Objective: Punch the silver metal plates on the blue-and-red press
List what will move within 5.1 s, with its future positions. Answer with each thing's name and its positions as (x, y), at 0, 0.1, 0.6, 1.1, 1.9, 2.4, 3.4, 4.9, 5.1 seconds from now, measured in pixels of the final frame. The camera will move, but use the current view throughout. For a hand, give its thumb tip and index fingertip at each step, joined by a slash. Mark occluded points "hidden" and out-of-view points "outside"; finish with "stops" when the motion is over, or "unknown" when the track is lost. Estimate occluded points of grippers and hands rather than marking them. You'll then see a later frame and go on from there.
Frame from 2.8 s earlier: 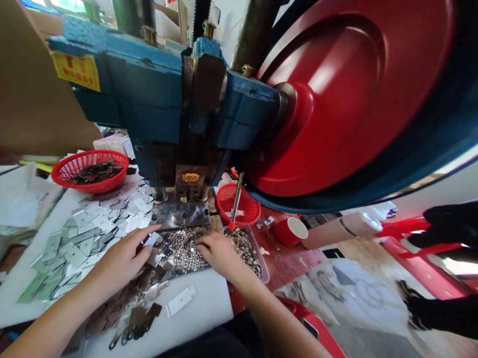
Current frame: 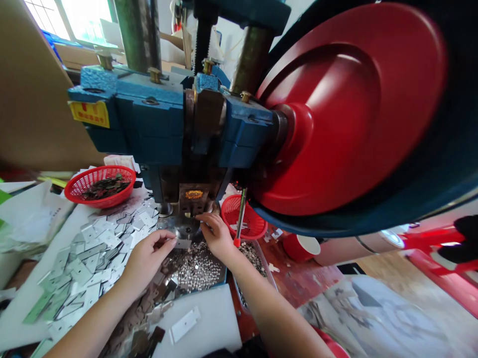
silver rectangular metal plate: (181, 244) (180, 245) (178, 245) (181, 235) (187, 221) stops
small dark metal hanger tab: hidden hidden hidden hidden hidden hidden (174, 236) (187, 226) (187, 226)
left hand: (175, 239)/(175, 238) (174, 240)/(173, 239) (170, 239)/(169, 238) (173, 231)/(172, 230) (176, 221)/(178, 214) (167, 286)/(167, 285) (168, 235)/(168, 231) (170, 216)/(171, 215) (160, 222)/(160, 220)
right hand: (202, 224)/(193, 220) (200, 222)/(194, 220) (194, 223)/(193, 224) (197, 223)/(186, 221) (199, 221)/(197, 215) (216, 242)/(211, 242) (199, 220)/(196, 221) (229, 224)/(218, 221) (242, 235)/(229, 231)

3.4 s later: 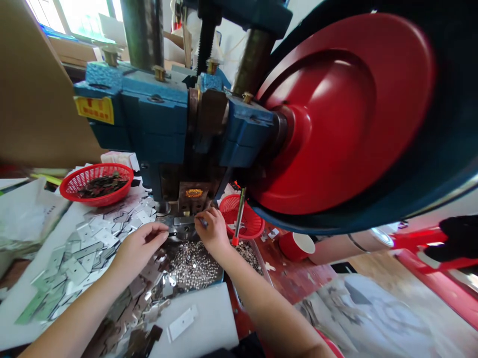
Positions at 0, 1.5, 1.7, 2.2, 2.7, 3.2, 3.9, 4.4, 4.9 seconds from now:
silver rectangular metal plate: (182, 322) (182, 322) (182, 322) (182, 322) (183, 322) (173, 301) (157, 272) (187, 220) (191, 220)
small dark metal hanger tab: (173, 235) (185, 224) (185, 224) hidden hidden hidden hidden hidden hidden
left hand: (167, 233)/(167, 229) (168, 215)/(169, 214) (158, 221)/(159, 219) (150, 268)/(152, 264) (182, 324)/(181, 306) (179, 314)/(183, 310) (154, 268)/(157, 264) (184, 217)/(184, 216) (184, 216)/(183, 211)
right hand: (197, 219)/(194, 220) (228, 224)/(217, 220) (240, 234)/(228, 230) (194, 218)/(196, 217) (221, 240)/(217, 233) (196, 261)/(196, 264) (188, 217)/(188, 217) (191, 215)/(191, 215) (203, 218)/(200, 217)

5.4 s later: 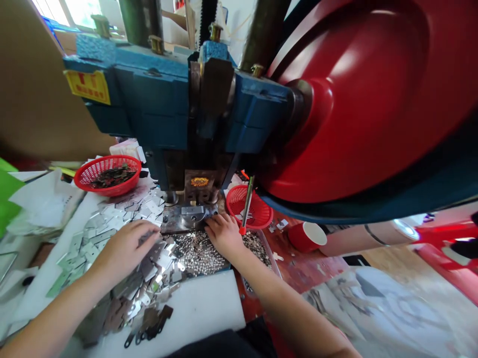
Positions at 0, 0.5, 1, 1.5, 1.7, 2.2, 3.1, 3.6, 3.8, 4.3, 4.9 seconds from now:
silver rectangular metal plate: (192, 211) (192, 211) (192, 211) (192, 211) (192, 211) (192, 211) (192, 211) (192, 211) (192, 211) (210, 204) (233, 196)
small dark metal hanger tab: hidden hidden hidden hidden hidden (175, 230) (191, 210) (194, 214) (194, 214) hidden hidden
left hand: (158, 235)/(160, 232) (167, 263)/(163, 264) (174, 269)/(176, 270) (178, 257)/(181, 255) (180, 253)/(180, 253) (168, 228)/(171, 228) (187, 206)/(188, 205) (168, 207)/(169, 204) (160, 223)/(161, 221) (143, 247)/(144, 242) (174, 255)/(176, 251)
right hand: (207, 226)/(206, 225) (209, 228)/(206, 223) (209, 228)/(207, 225) (211, 226)/(208, 228) (214, 219)/(211, 221) (192, 213)/(191, 210) (194, 219)/(193, 211) (244, 220)/(228, 219) (247, 228)/(233, 223) (247, 221)/(235, 213) (231, 207)/(231, 203)

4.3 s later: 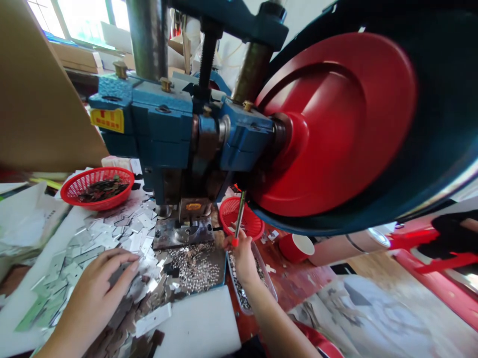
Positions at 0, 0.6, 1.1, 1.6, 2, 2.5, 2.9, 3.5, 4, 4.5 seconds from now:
silver rectangular metal plate: (206, 217) (227, 209) hidden hidden hidden hidden hidden hidden hidden hidden
silver rectangular metal plate: (153, 319) (153, 319) (153, 319) (159, 314) (171, 269) (177, 258) (185, 228) (186, 221) stops
left hand: (135, 264)/(135, 258) (167, 272)/(168, 267) (171, 274)/(174, 269) (155, 317)/(156, 310) (166, 271)/(169, 265) (170, 263)/(179, 244) (182, 228)/(182, 225) (185, 219)/(190, 215) (172, 276)/(174, 269) (173, 269)/(175, 269)
right hand: (241, 233)/(229, 225) (225, 219)/(224, 215) (190, 231)/(188, 232) (190, 223)/(188, 224) (193, 242)/(184, 238) (189, 249)/(187, 250) (193, 229)/(189, 226) (193, 220)/(190, 213) (211, 245)/(206, 245) (203, 242)/(200, 235)

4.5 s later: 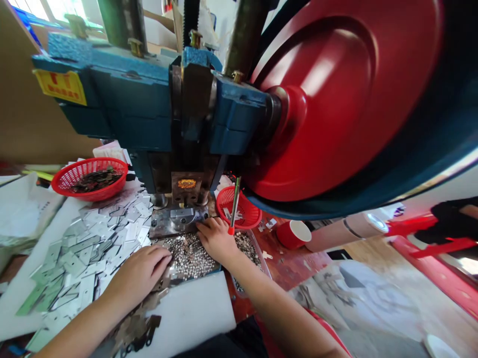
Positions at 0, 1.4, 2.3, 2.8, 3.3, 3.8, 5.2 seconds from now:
left hand: (168, 257)/(171, 257) (171, 210)/(171, 208) (176, 208)/(176, 207) (175, 208)/(176, 207) (176, 208)/(177, 206) (177, 208)/(180, 204) (126, 337)/(147, 305)
right hand: (199, 231)/(196, 224) (182, 220)/(180, 214) (187, 218)/(184, 210) (182, 221)/(181, 213) (191, 215)/(187, 209) (182, 219)/(182, 214) (235, 227)/(225, 220)

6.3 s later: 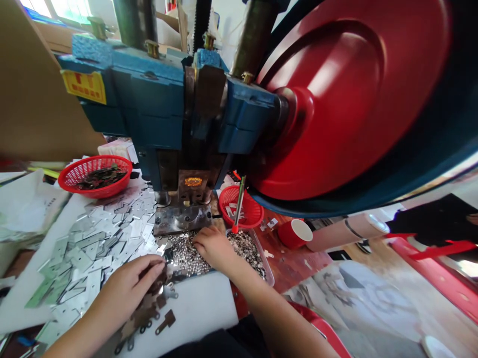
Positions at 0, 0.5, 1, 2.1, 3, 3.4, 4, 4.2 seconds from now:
silver rectangular metal plate: hidden hidden hidden (156, 239) (185, 214) (185, 209) stops
left hand: (161, 265)/(164, 263) (158, 250)/(160, 245) (150, 254)/(156, 245) (131, 249)/(134, 243) (180, 212)/(180, 211) (181, 206)/(186, 201) (173, 269)/(170, 267) (171, 268)/(171, 269)
right hand: (195, 244)/(194, 247) (191, 214)/(189, 214) (190, 226)/(185, 216) (163, 241)/(166, 246) (190, 212)/(187, 212) (188, 206)/(189, 200) (210, 230)/(205, 230) (202, 229)/(199, 222)

